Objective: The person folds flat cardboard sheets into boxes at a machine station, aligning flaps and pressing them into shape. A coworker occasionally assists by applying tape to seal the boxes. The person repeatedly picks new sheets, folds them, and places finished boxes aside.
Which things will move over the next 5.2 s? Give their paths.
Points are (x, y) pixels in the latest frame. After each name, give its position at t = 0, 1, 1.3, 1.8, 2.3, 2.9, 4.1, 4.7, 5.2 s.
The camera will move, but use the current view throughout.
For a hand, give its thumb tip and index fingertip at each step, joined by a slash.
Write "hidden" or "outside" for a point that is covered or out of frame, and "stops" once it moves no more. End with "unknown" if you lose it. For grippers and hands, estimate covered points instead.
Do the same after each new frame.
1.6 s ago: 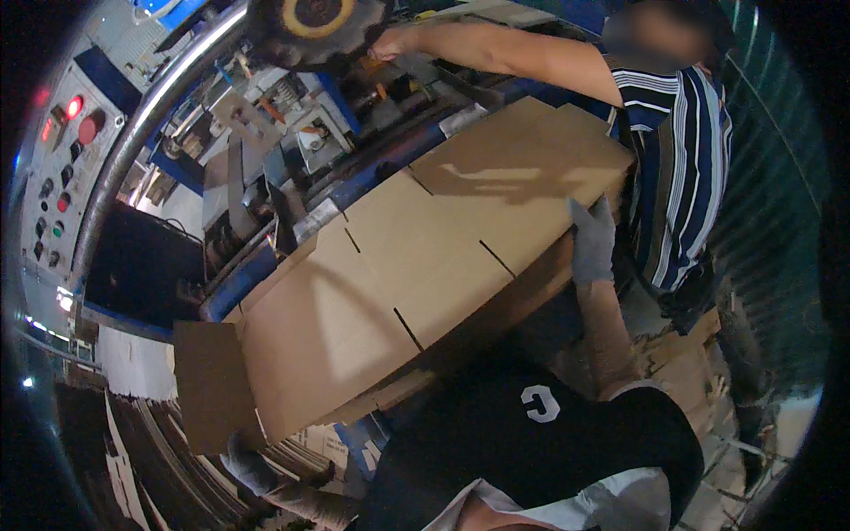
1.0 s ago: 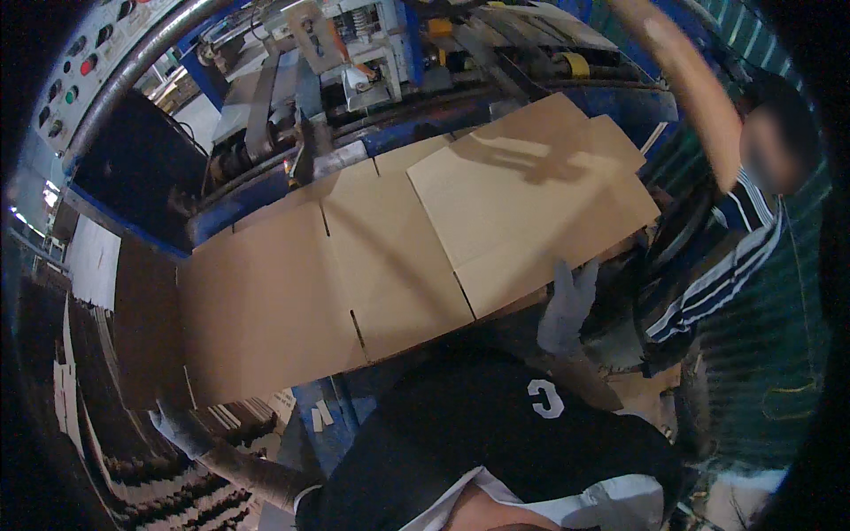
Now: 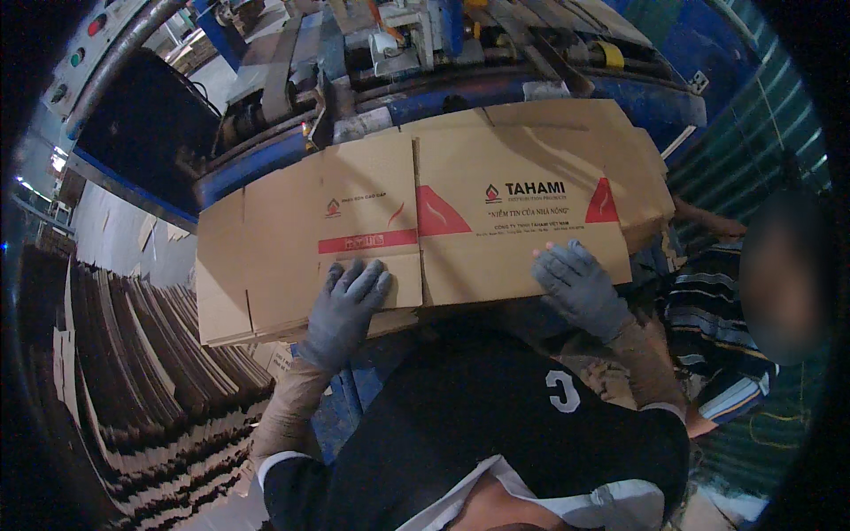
printed cardboard box blank: (465, 219) (472, 143) (463, 106) (460, 70) (469, 46) hidden hidden hidden hidden
printed cardboard box blank: (272, 252) (272, 252) (272, 252) (272, 252) (447, 197) (446, 188) (457, 226) (469, 182) (468, 143)
left hand: (371, 306)/(383, 276) (357, 209)/(379, 185) (359, 149)/(373, 123) (373, 120)/(356, 88) (224, 309)/(226, 320) (172, 307)/(177, 293) (342, 331)/(334, 293) (385, 260)/(401, 222) (366, 207)/(382, 177)
right hand: (551, 296)/(539, 269) (553, 193)/(539, 179) (529, 140)/(516, 125) (479, 107)/(482, 102) (610, 207)/(644, 205) (656, 182)/(677, 184) (545, 310)/(528, 291) (564, 237)/(550, 219) (537, 201)/(529, 178)

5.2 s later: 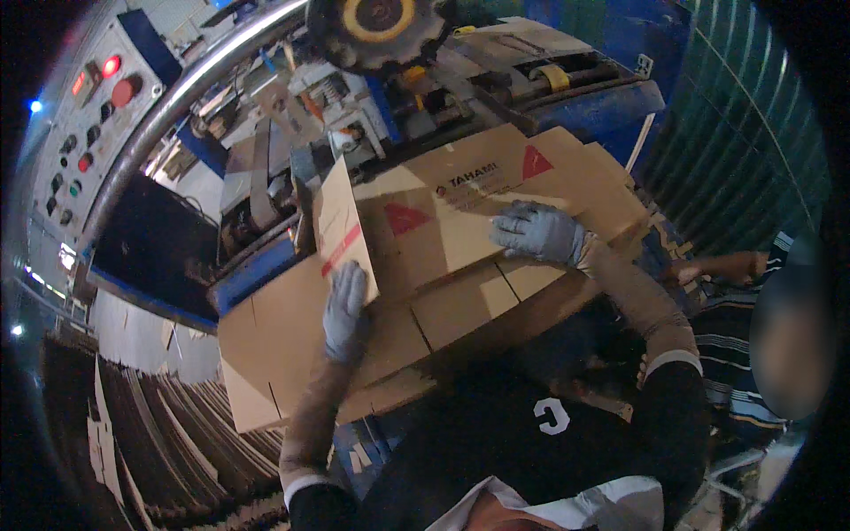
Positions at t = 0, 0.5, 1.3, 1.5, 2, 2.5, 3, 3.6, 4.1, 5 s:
printed cardboard box blank: (432, 219) (410, 167) hidden hidden hidden hidden hidden hidden hidden hidden
printed cardboard box blank: (418, 316) (418, 316) (418, 316) (418, 316) (418, 316) (437, 264) (428, 248) (445, 284) (440, 277) (454, 277)
left hand: (356, 296)/(362, 270) (350, 219)/(325, 195) (274, 387)/(255, 392) (268, 400)/(257, 410) (235, 389)/(222, 371) (233, 401)/(231, 404) (201, 385)/(203, 370) (381, 378)/(394, 349) (396, 366)/(388, 327) (341, 276)/(333, 291)
right hand: (508, 253)/(495, 234) (461, 175)/(451, 165) (498, 135)/(505, 131) (481, 149)/(487, 147) (580, 249)/(613, 234) (582, 204)/(632, 201) (605, 164)/(612, 145) (528, 344)/(508, 330) (477, 298)/(482, 278) (392, 254)/(407, 247)

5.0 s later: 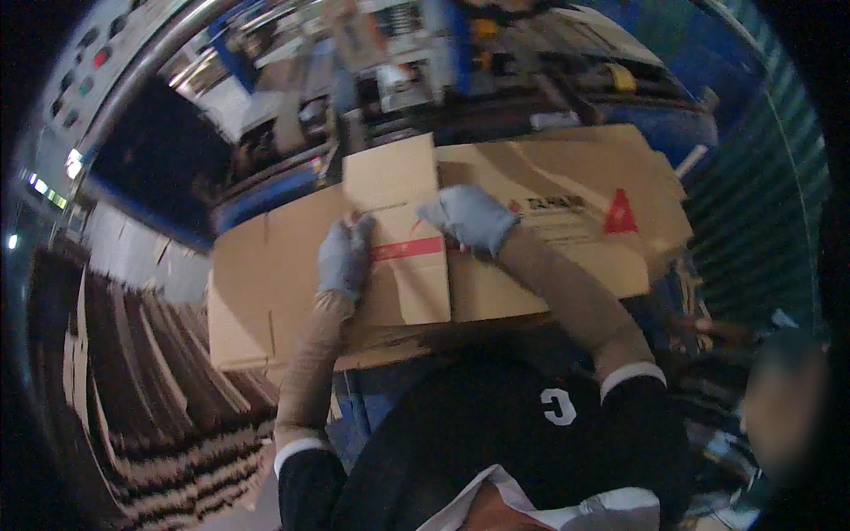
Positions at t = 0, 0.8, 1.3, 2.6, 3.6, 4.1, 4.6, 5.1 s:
printed cardboard box blank: (485, 246) (480, 239) (477, 185) hidden hidden hidden hidden hidden
printed cardboard box blank: (286, 279) (286, 279) (286, 279) (286, 279) (473, 236) (479, 253) (468, 188) (460, 87)
left hand: (366, 218)/(351, 233) (393, 317)/(388, 269) (383, 248)/(404, 216) (272, 320)/(245, 319) (214, 321)/(210, 307) (395, 344)/(413, 308) (395, 262)/(412, 229) (369, 169)/(330, 137)
right hand: (427, 207)/(442, 203) (607, 303)/(616, 257) (600, 220)/(596, 194) (668, 184)/(667, 177) (681, 200)/(693, 178) (557, 333)/(542, 314) (570, 225)/(554, 202) (500, 150)/(500, 121)

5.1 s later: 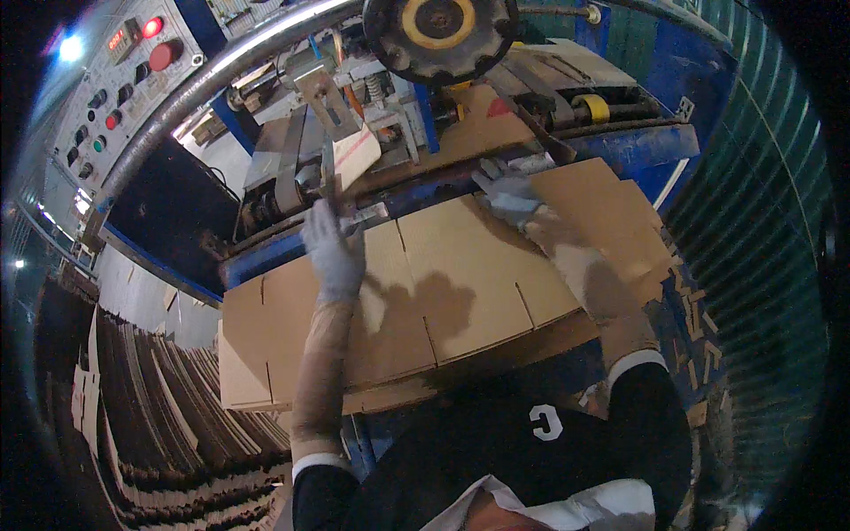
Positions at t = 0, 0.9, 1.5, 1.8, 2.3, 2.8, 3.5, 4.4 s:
printed cardboard box blank: (438, 279) (421, 278) (418, 275) (447, 310) (474, 302) (455, 218) (442, 167) hidden
printed cardboard box blank: hidden (429, 349) (429, 349) (429, 349) (429, 349) (429, 349) (429, 349) (408, 299)
left hand: (358, 229)/(320, 202) (213, 363)/(195, 366) (205, 354)/(207, 342) (276, 384)/(265, 365) (408, 390)/(418, 357) (383, 278)/(383, 241) (420, 225)/(396, 190) (258, 358)/(245, 368)
right hand: (481, 200)/(479, 172) (650, 224)/(674, 212) (649, 202)/(667, 188) (648, 314)/(657, 286) (541, 382)/(531, 348) (566, 249)/(568, 207) (521, 172)/(527, 164) (641, 248)/(647, 236)

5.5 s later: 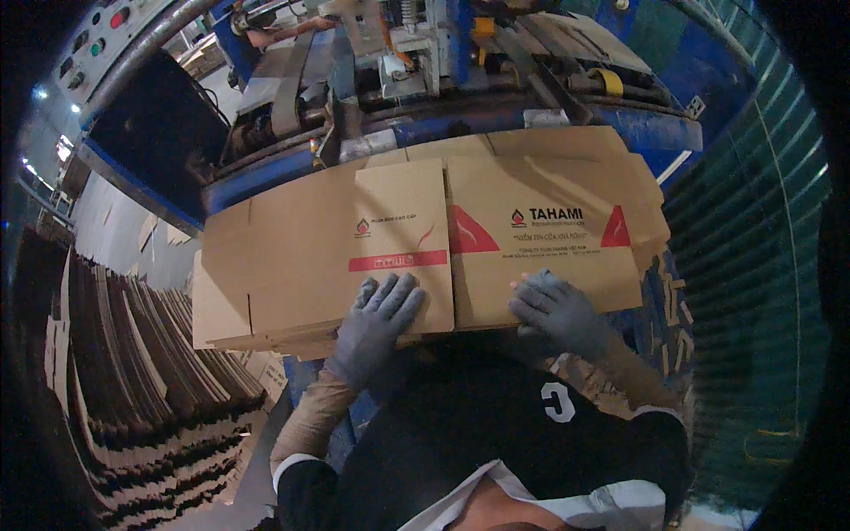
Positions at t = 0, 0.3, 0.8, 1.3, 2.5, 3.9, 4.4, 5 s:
printed cardboard box blank: (485, 246) (475, 216) (451, 128) (346, 50) hidden hidden hidden hidden
printed cardboard box blank: (299, 259) (299, 259) (299, 259) (403, 218) (430, 252) (431, 92) hidden hidden
left hand: (401, 320)/(414, 287) (386, 300)/(400, 265) (375, 169)/(377, 133) (228, 286)/(200, 316) (297, 327)/(280, 299) (383, 142)/(365, 112) (484, 227)/(503, 207) (522, 297)/(531, 286)
right hand: (529, 324)/(516, 304) (547, 290)/(539, 257) (536, 164)/(537, 132) (621, 189)/(636, 171) (563, 319)/(551, 300) (511, 135)/(506, 119) (469, 179)/(464, 166) (390, 233)/(380, 214)

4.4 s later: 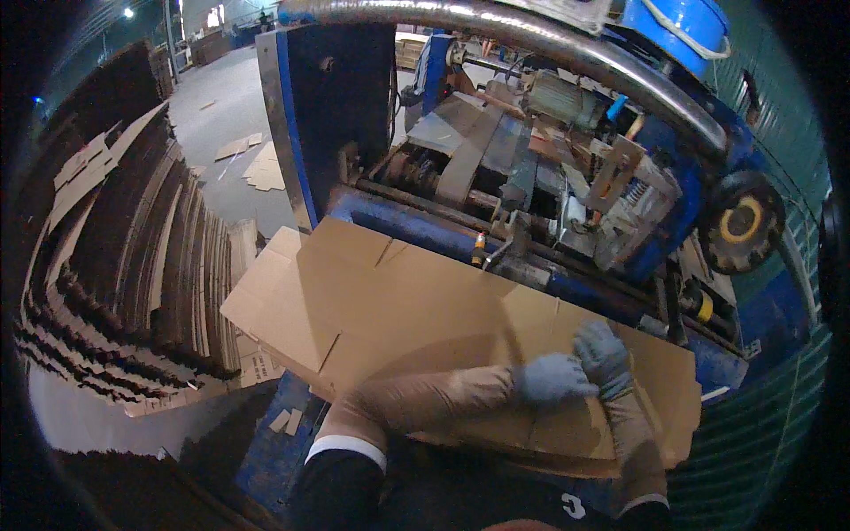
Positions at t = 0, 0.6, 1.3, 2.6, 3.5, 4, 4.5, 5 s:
printed cardboard box blank: (458, 332) (458, 332) (458, 332) (458, 332) (458, 332) (458, 332) (510, 357) (537, 359)
left hand: (569, 397)/(592, 389) (562, 464)/(572, 458) (565, 458)/(582, 450) (340, 326)/(297, 322) (348, 333)/(303, 313) (361, 336)/(310, 330) (272, 321)/(272, 312) (260, 269)/(269, 257)
right hand: (577, 348)/(579, 335) (504, 365)/(504, 341) (506, 368)/(502, 346) (537, 392)/(536, 374) (429, 326)/(431, 296) (561, 351)/(578, 324) (669, 429)/(688, 430) (693, 430)/(700, 423)

